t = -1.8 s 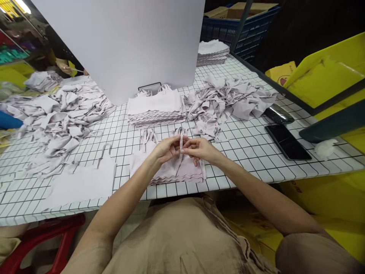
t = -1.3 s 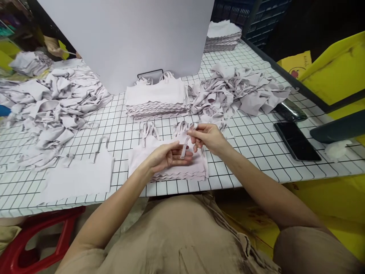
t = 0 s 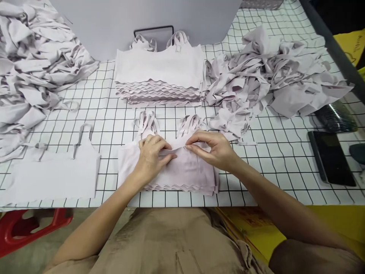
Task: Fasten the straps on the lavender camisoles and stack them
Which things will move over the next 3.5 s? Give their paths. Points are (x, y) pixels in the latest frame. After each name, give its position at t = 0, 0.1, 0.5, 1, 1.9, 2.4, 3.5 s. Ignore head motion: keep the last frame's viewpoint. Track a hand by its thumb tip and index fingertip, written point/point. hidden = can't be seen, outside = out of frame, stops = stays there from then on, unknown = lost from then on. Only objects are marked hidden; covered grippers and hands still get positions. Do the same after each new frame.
lavender camisole with scalloped hem: (171, 170) (171, 169) (168, 170) (168, 170) (171, 167) (174, 164) (166, 177)
left hand: (174, 153)/(170, 152) (174, 153)/(172, 153) (174, 151)/(174, 154) (174, 152)/(174, 155) (177, 156)/(176, 159) (170, 156)/(171, 145) (238, 253)/(235, 243)
right hand: (187, 146)/(187, 149) (183, 146)/(182, 150) (178, 149)/(177, 154) (177, 151)/(176, 155) (183, 138)/(194, 140) (195, 112)/(195, 114) (287, 181)/(262, 211)

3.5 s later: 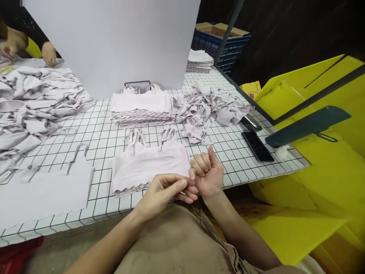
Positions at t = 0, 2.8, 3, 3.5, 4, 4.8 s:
lavender camisole with thin straps: hidden (81, 131) (86, 128) (77, 121) (64, 130) (18, 116)
left hand: (191, 179)/(195, 186) (72, 132)/(77, 129) (77, 126)/(78, 124) (57, 110)/(64, 112) (36, 130)/(53, 128) outside
right hand: (210, 145)/(210, 169) (205, 126)/(199, 122) (172, 134)/(167, 136) (92, 121)/(87, 117) outside (32, 77)/(35, 75)

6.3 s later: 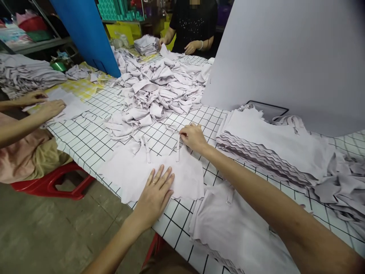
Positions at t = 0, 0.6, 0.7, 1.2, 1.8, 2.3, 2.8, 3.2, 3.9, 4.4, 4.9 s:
lavender camisole with thin straps: (157, 174) (158, 172) (158, 173) (161, 175) (165, 177) (167, 174) (167, 170) stops
left hand: (171, 189)/(178, 173) (170, 189)/(177, 172) (171, 189)/(177, 172) (178, 156)/(178, 144) (183, 151)/(185, 151) (175, 150)/(178, 145) (182, 154)/(181, 149) (181, 155)/(179, 150) (175, 154)/(175, 151) (176, 161)/(175, 156) (178, 156)/(178, 154)
right hand: (182, 134)/(178, 137) (185, 134)/(179, 131) (183, 135)/(179, 135) (188, 127)/(185, 137) (186, 128)/(183, 136) (189, 130)/(183, 132) (187, 131)/(187, 134) (188, 127)/(188, 132) stops

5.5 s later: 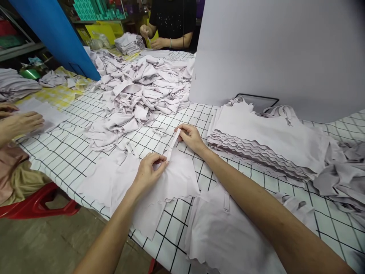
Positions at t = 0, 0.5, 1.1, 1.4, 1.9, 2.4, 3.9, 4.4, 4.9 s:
right hand: (177, 131)/(174, 132) (163, 160)/(163, 162) (169, 159)/(168, 162) (167, 158)/(167, 160) (168, 159)/(170, 164) (173, 130)/(174, 137) (175, 141)/(178, 149) (177, 125)/(173, 132) (179, 140)/(179, 145)

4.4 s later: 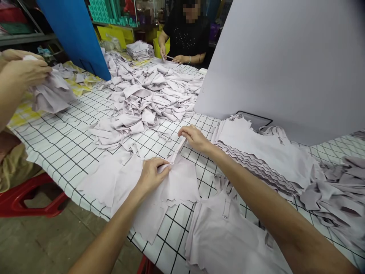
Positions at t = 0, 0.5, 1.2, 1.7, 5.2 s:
lavender camisole with thin straps: (157, 181) (156, 181) (157, 181) (182, 162) hidden
left hand: (170, 167)/(171, 168) (169, 167)/(169, 168) (167, 166)/(167, 167) (165, 159)/(165, 162) (193, 32)/(201, 59)
right hand: (183, 133)/(179, 138) (184, 146)/(183, 151) (185, 168)/(191, 171) (216, 132)/(209, 145) outside/(355, 268)

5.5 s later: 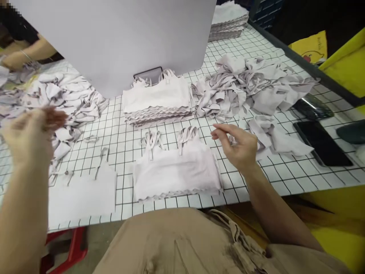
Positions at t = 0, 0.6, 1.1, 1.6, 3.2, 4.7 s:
lavender camisole with long strap: (274, 139) (274, 139) (289, 134) (297, 114) hidden hidden
right hand: (217, 133)/(210, 128) (260, 109)/(256, 113) (333, 109)/(323, 118) unknown

